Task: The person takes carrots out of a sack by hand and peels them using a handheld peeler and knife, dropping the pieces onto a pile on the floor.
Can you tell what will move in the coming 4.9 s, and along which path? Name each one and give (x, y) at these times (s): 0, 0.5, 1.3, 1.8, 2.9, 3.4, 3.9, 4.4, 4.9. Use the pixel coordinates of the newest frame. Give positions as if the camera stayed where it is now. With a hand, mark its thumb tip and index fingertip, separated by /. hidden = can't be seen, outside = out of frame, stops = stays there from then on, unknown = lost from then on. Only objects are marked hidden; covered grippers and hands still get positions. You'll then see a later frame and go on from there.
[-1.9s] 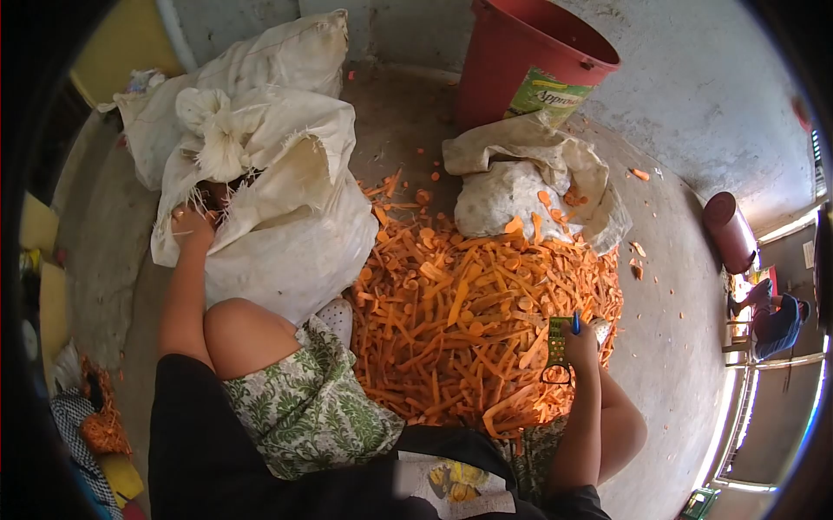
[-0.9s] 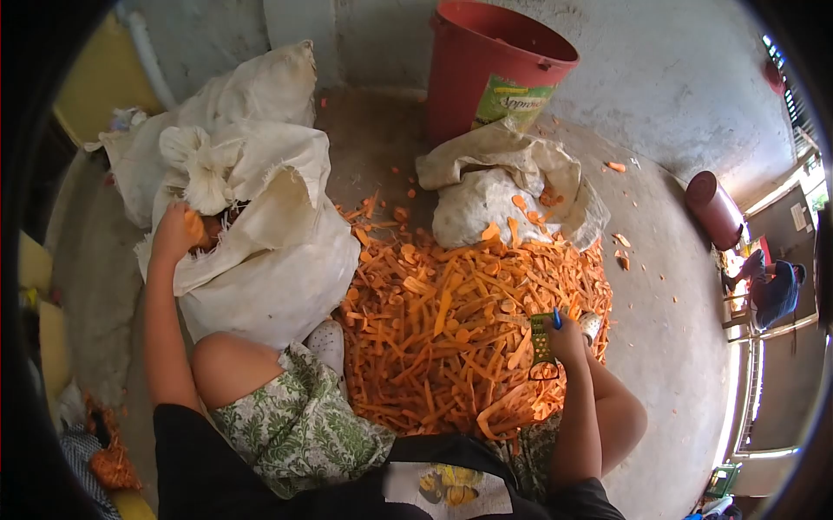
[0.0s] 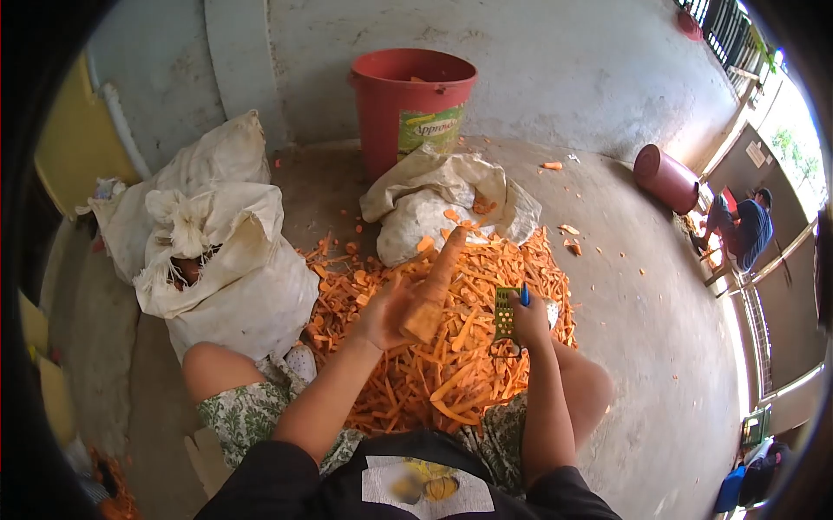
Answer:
green handheld peeler: (505, 317) (465, 315) (534, 281) (449, 320) (456, 317) (489, 295) (446, 326) (517, 282) (392, 331)
blue-handled knife: (525, 291) (501, 290) (570, 275) (478, 301) (491, 300) (514, 286) (479, 307) (541, 275) (418, 309)
long carrot: (436, 283) (449, 359) (455, 338) (440, 355) (432, 356) (450, 360) (438, 363) (453, 352) (396, 371)
left hand: (408, 277)/(435, 275) (450, 323)/(469, 335) (448, 326)/(461, 347) (446, 323)/(459, 334) (443, 322)/(458, 337) (450, 336)/(459, 355) (445, 325)/(459, 339) (446, 337)/(455, 357) (391, 330)/(410, 337)
right hand: (512, 293)/(514, 305) (486, 290)/(477, 304) (554, 273)/(542, 281) (465, 294)/(467, 311) (475, 293)/(470, 306) (508, 280)/(509, 293) (462, 298)/(461, 312) (535, 271)/(534, 280) (406, 299)/(409, 315)

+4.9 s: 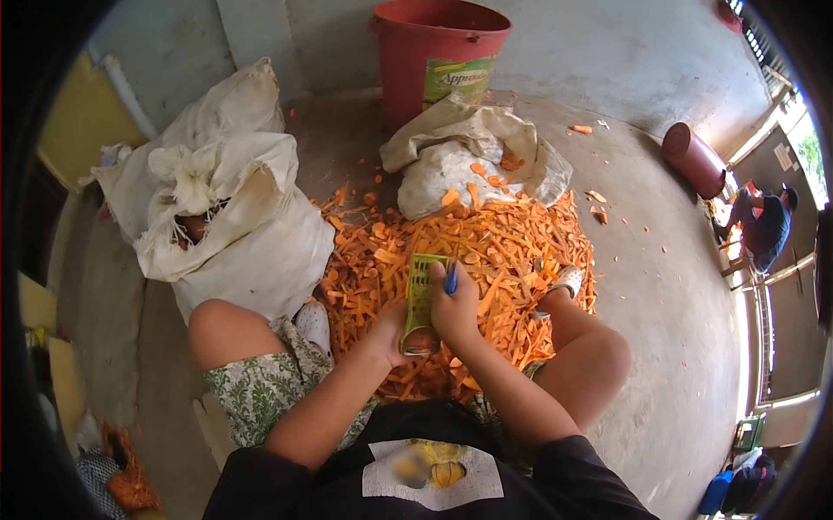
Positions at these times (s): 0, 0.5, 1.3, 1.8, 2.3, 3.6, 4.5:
green handheld peeler: (420, 298) (423, 285) (428, 292) (535, 244) (507, 249) (509, 246) (521, 251)
blue-handled knife: (452, 273) (450, 269) (465, 269) (576, 237) (536, 241) (535, 237) (549, 244)
long carrot: (420, 341) (418, 338) (423, 336) (445, 313) (451, 327) (451, 336) (463, 334)
left hand: (418, 294)/(438, 303) (417, 300)/(436, 311) (426, 289)/(443, 296) (436, 304)/(452, 325) (444, 315)/(458, 335) (444, 319)/(459, 342) (449, 319)/(466, 337)
right hand: (438, 262)/(440, 280) (440, 269)/(445, 269) (447, 261)/(449, 279) (558, 233)/(546, 242) (528, 234)/(525, 244) (525, 238)/(525, 238) (540, 241)/(537, 250)

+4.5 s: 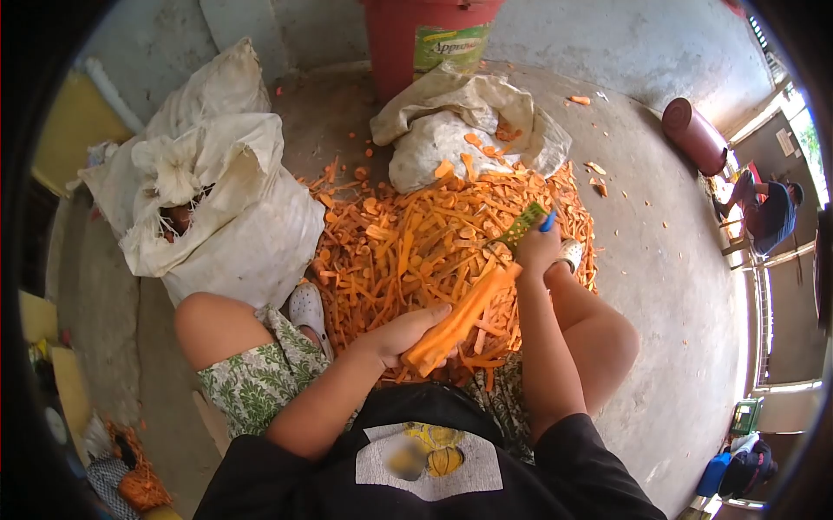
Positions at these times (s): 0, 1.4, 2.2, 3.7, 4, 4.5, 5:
green handheld peeler: (521, 226) (458, 281) (459, 305) (463, 280) (443, 313) (524, 57) (509, 228)
blue-handled knife: (551, 218) (488, 227) (449, 271) (472, 245) (447, 265) (548, 9) (571, 147)
long carrot: (459, 318) (425, 254) (425, 280) (414, 270) (416, 293) (466, 26) hidden
left hand: (444, 303)/(462, 321) (389, 260)/(401, 247) (419, 309)/(421, 283) (425, 288)/(414, 263) (427, 318)/(416, 290) (395, 294)/(378, 281) (413, 390)/(405, 389)
right hand: (540, 215)/(537, 225) (466, 242)/(456, 238) (453, 275)/(454, 269) (468, 258)/(473, 267) (432, 281)/(430, 288) (508, 12)/(495, 24) (506, 174)/(487, 158)

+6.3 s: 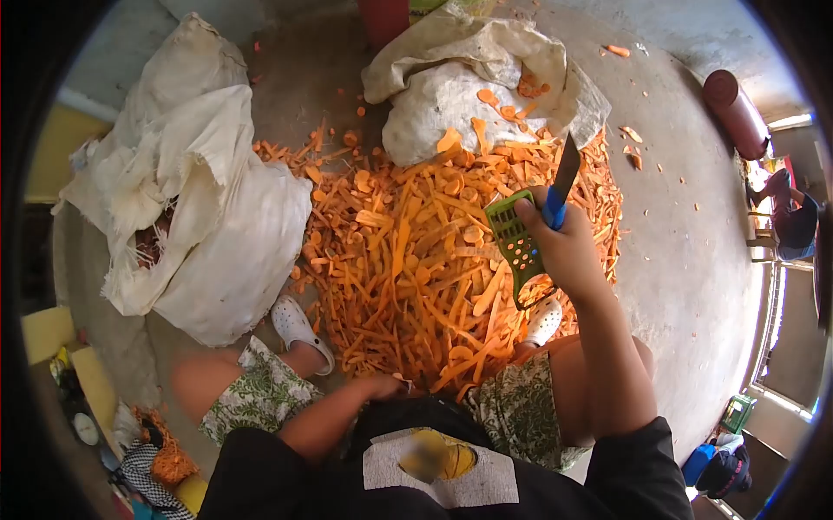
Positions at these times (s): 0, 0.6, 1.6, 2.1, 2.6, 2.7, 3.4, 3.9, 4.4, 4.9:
green handheld peeler: (518, 242) (555, 214) (572, 268) (551, 322) (545, 352) (547, 348) (514, 340) (525, 329) (524, 333) (440, 394)
blue-handled knife: (561, 187) (584, 187) (606, 238) (577, 290) (570, 326) (569, 323) (521, 315) (532, 302) (560, 285) (514, 359)
short thick carrot: hidden hidden hidden hidden hidden hidden hidden hidden (156, 211) (414, 410)
left hand: (403, 398)/(406, 396) (377, 400)/(366, 383) (368, 338)/(365, 332) (172, 245)/(169, 245) (190, 243)/(189, 241) (180, 235)/(177, 231) (225, 222)/(224, 219) (211, 217)/(211, 212) (123, 184)/(155, 177) (404, 380)/(433, 387)
right hand: (517, 207)/(517, 222) (557, 186)/(558, 195) (580, 236)/(586, 247) (557, 289)/(572, 300) (551, 328)/(563, 324) (552, 324)/(563, 322) (520, 327)/(526, 319) (533, 317)/(538, 309) (533, 296)/(534, 311) (467, 362)/(453, 376)

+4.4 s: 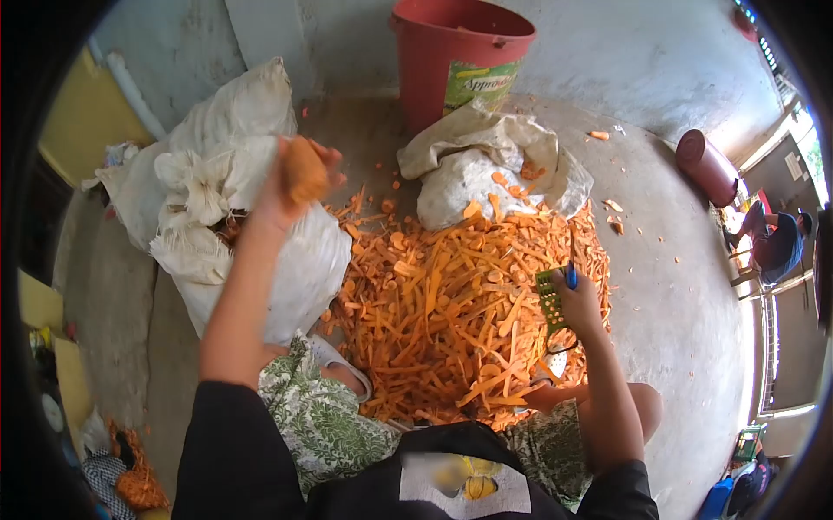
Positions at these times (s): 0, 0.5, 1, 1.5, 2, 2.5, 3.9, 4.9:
green handheld peeler: (552, 304) (505, 335) (494, 347) (537, 317) (523, 314) (485, 323) (553, 295) (496, 326)
blue-handled knife: (571, 264) (555, 292) (530, 320) (579, 298) (570, 293) (520, 292) (583, 290) (530, 301)
short thick carrot: (303, 170) (476, 371) (487, 393) (485, 377) (485, 376) (476, 364) (498, 405) (486, 366)
left hand: (284, 137)/(315, 146) (471, 338)/(492, 347) (490, 357)/(511, 366) (486, 346)/(506, 360) (488, 344)/(508, 361) (475, 328)/(494, 340) (506, 371)/(518, 392) (487, 334)/(504, 347)
right hand: (555, 273)/(556, 288) (526, 298)/(514, 318) (514, 315)/(512, 332) (561, 291)/(544, 304) (548, 290)/(536, 301) (506, 290)/(503, 306) (574, 283)/(562, 296) (519, 295)/(517, 308)

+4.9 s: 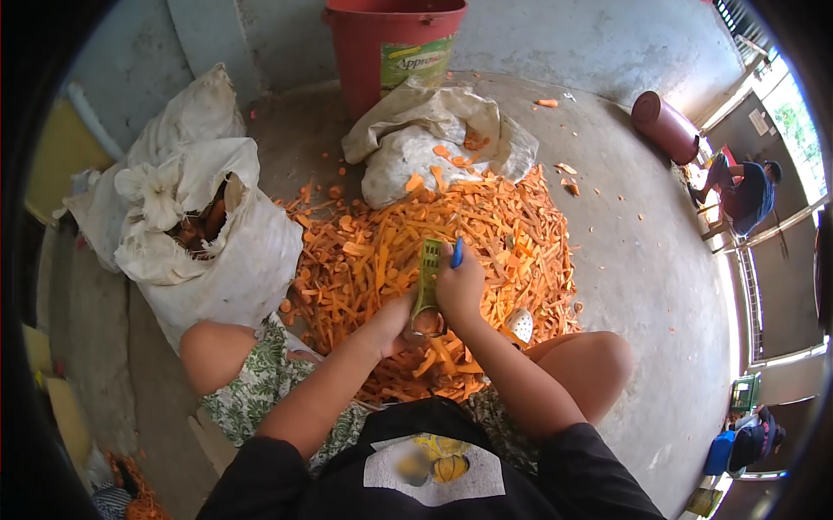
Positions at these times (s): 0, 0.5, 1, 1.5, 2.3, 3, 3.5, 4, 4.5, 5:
green handheld peeler: (427, 279) (499, 247) (430, 279) (497, 246) (460, 256) (483, 244) (477, 242) (476, 241) (491, 237) (499, 236)
blue-handled knife: (458, 250) (532, 244) (470, 245) (528, 237) (493, 241) (520, 229) (513, 226) (512, 226) (528, 225) (536, 225)
short thick carrot: (424, 322) (416, 325) (422, 329) (441, 345) (430, 337) stops
left hand: (421, 290)/(441, 302) (408, 292)/(431, 318) (420, 291)/(441, 300) (436, 306)/(455, 325) (428, 306)/(447, 322) (427, 295)/(449, 311) (428, 298)/(449, 313) (430, 297)/(449, 314) (429, 297)/(449, 314) (430, 301)/(450, 324)
right hand: (444, 245)/(447, 259) (517, 241)/(504, 246) (450, 245)/(447, 266) (518, 228)/(506, 242) (482, 237)/(477, 253) (502, 222)/(491, 230) (494, 217)/(488, 235) (496, 219)/(489, 232) (513, 218)/(500, 229) (521, 219)/(510, 228)

